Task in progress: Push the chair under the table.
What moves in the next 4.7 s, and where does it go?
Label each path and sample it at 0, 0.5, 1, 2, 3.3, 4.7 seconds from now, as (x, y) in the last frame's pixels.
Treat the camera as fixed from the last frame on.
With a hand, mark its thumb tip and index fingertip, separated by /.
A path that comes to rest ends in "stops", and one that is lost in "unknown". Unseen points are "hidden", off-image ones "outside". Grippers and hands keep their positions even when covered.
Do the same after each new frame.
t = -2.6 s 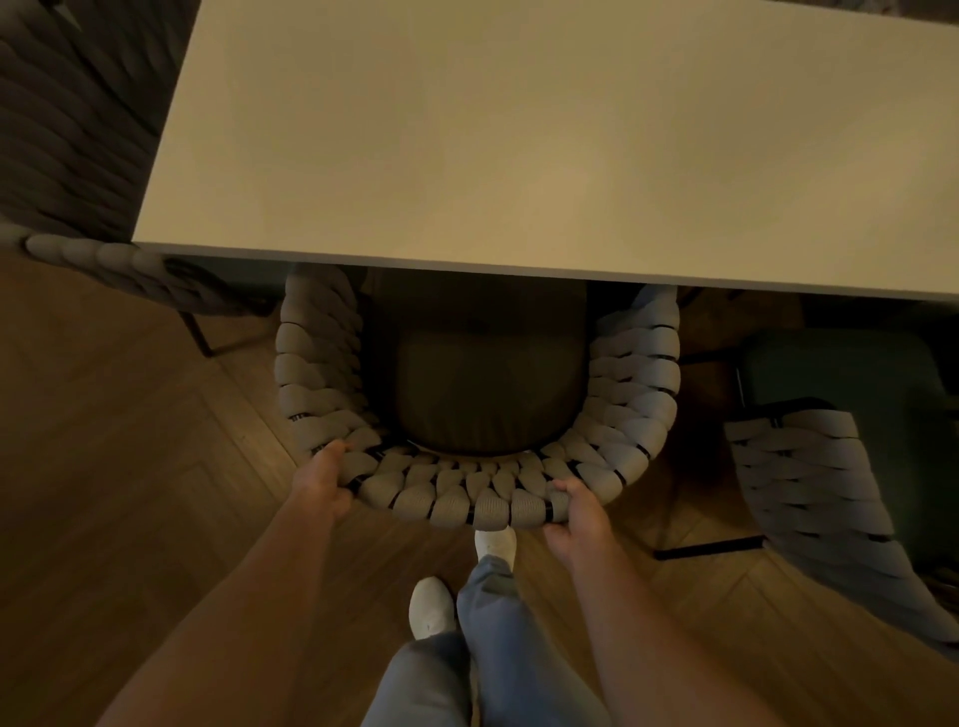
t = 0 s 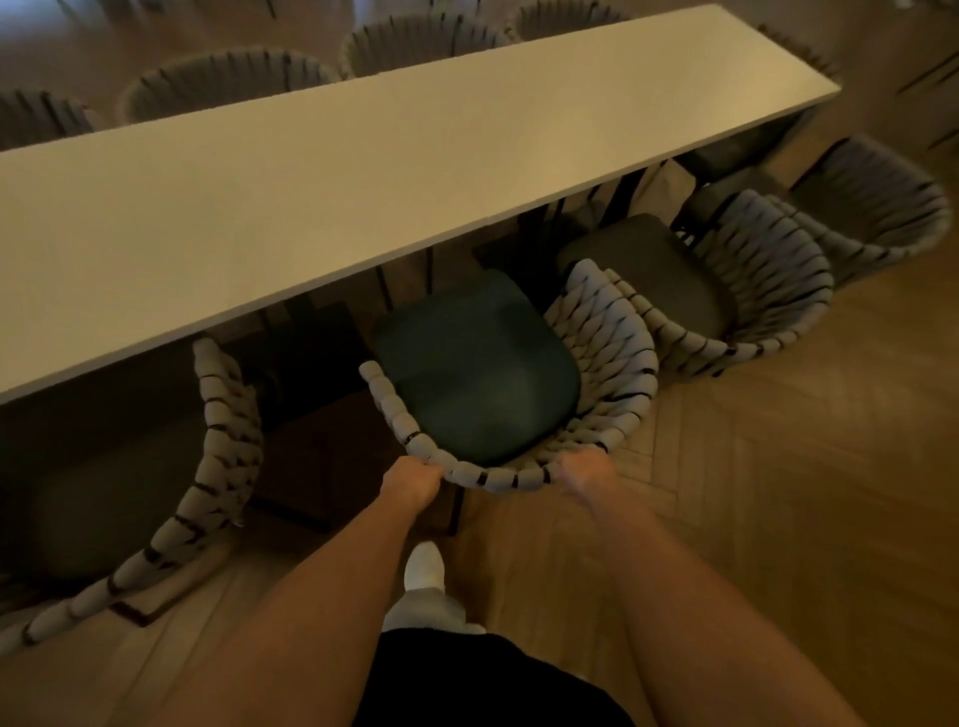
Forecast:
woven grey chair with dark green seat: (502, 382) (502, 382) (502, 382) (495, 389) (398, 382) (394, 373)

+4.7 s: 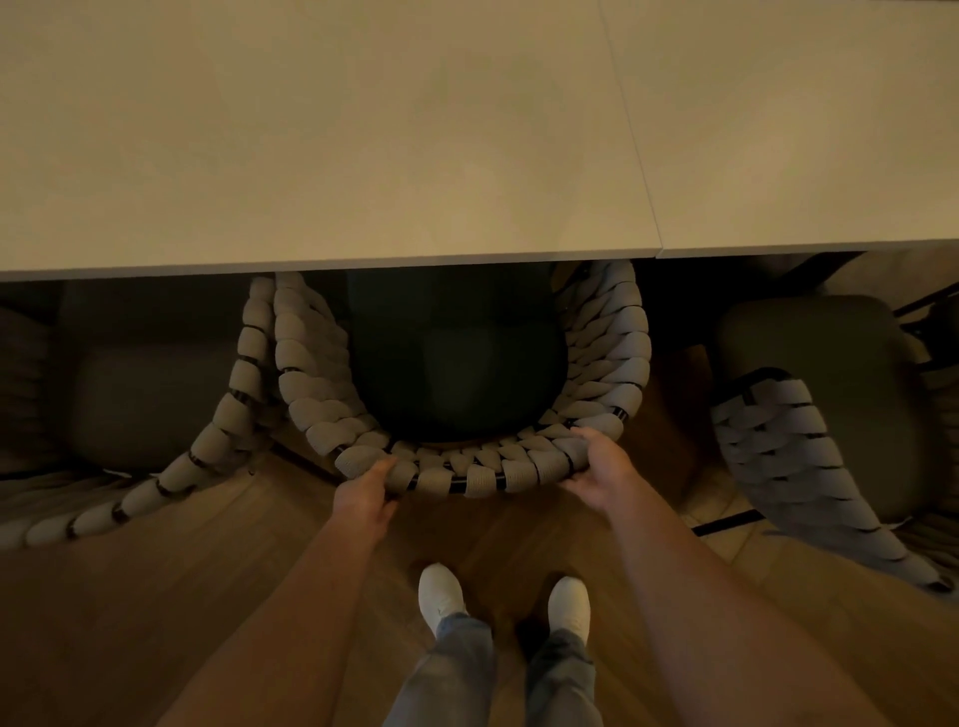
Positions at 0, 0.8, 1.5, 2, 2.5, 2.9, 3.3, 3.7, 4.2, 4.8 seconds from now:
woven grey chair with dark green seat: (462, 378) (441, 360) stops
woven grey chair with olive seat: (832, 427) (832, 427) (832, 427) (832, 427) (832, 427) (845, 437) (828, 440) (842, 434) (808, 412) (754, 367)
left hand: (390, 458)/(377, 465) (575, 501)/(563, 511) (907, 539)/(894, 556) unknown
right hand: (571, 433)/(576, 432) (716, 515)/(704, 532) outside outside outside outside outside outside outside outside/(956, 427)

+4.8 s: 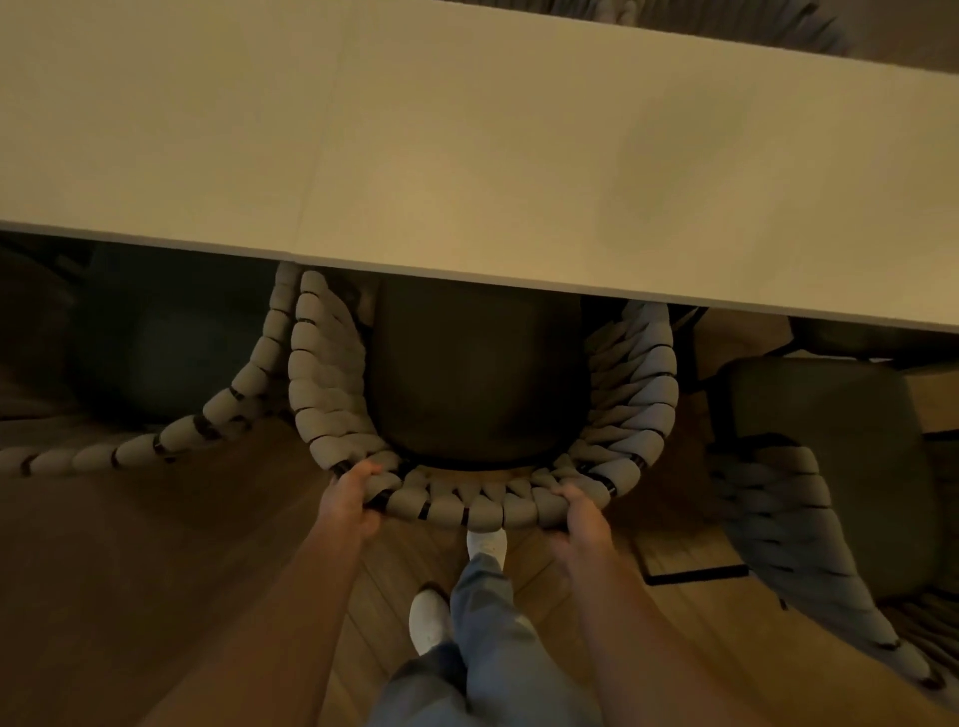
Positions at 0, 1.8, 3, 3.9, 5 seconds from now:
woven grey chair with olive seat: (847, 502) (847, 502) (847, 502) (847, 502) (873, 552)
left hand: (383, 469)/(368, 463) (463, 518)/(465, 511) (955, 638)/(949, 653) (943, 666)/(914, 701) (917, 697)/(871, 674)
right hand: (552, 488)/(570, 490) (608, 527)/(605, 534) outside outside outside

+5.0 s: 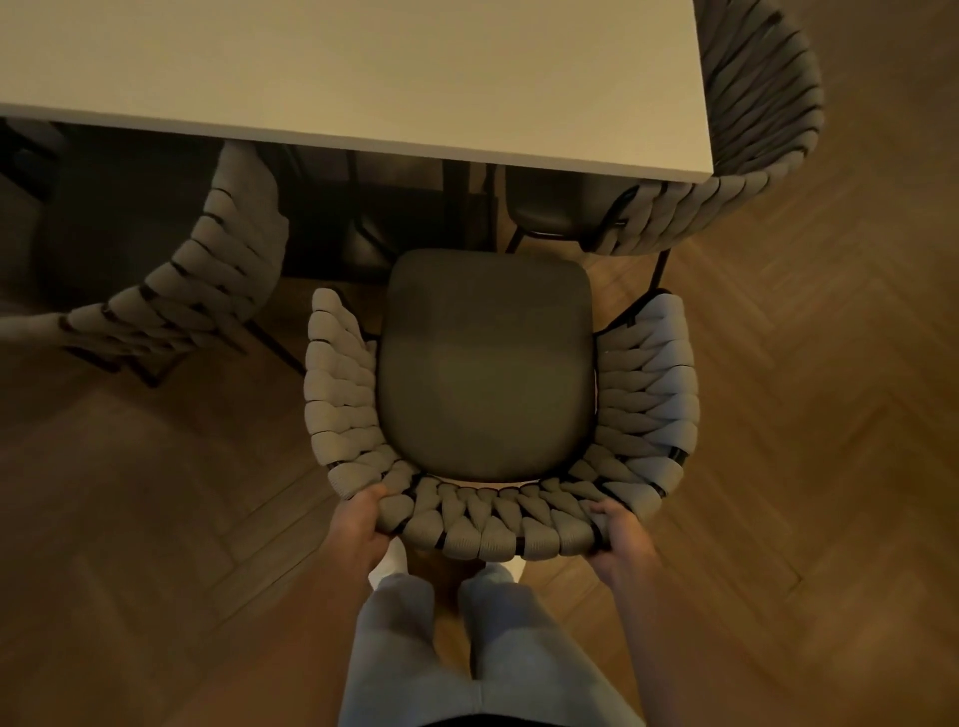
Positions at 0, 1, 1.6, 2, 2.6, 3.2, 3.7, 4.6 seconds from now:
woven grey chair with olive seat: (494, 402) (373, 366) (406, 312) (398, 292) (391, 286) (397, 283) (397, 265) (392, 257)
left hand: (392, 492)/(382, 482) (223, 452)/(229, 445) (282, 371)/(275, 370) (269, 334)/(267, 337) (273, 328)/(275, 327) (296, 333)/(291, 326) (295, 296)/(297, 297) (290, 293)/(289, 307)
right hand: (585, 509)/(591, 503) (452, 472)/(475, 463) (488, 390)/(503, 392) (466, 373)/(474, 371) (452, 361)/(462, 364) (461, 352)/(471, 352) (462, 325)/(467, 326) (459, 324)/(466, 328)

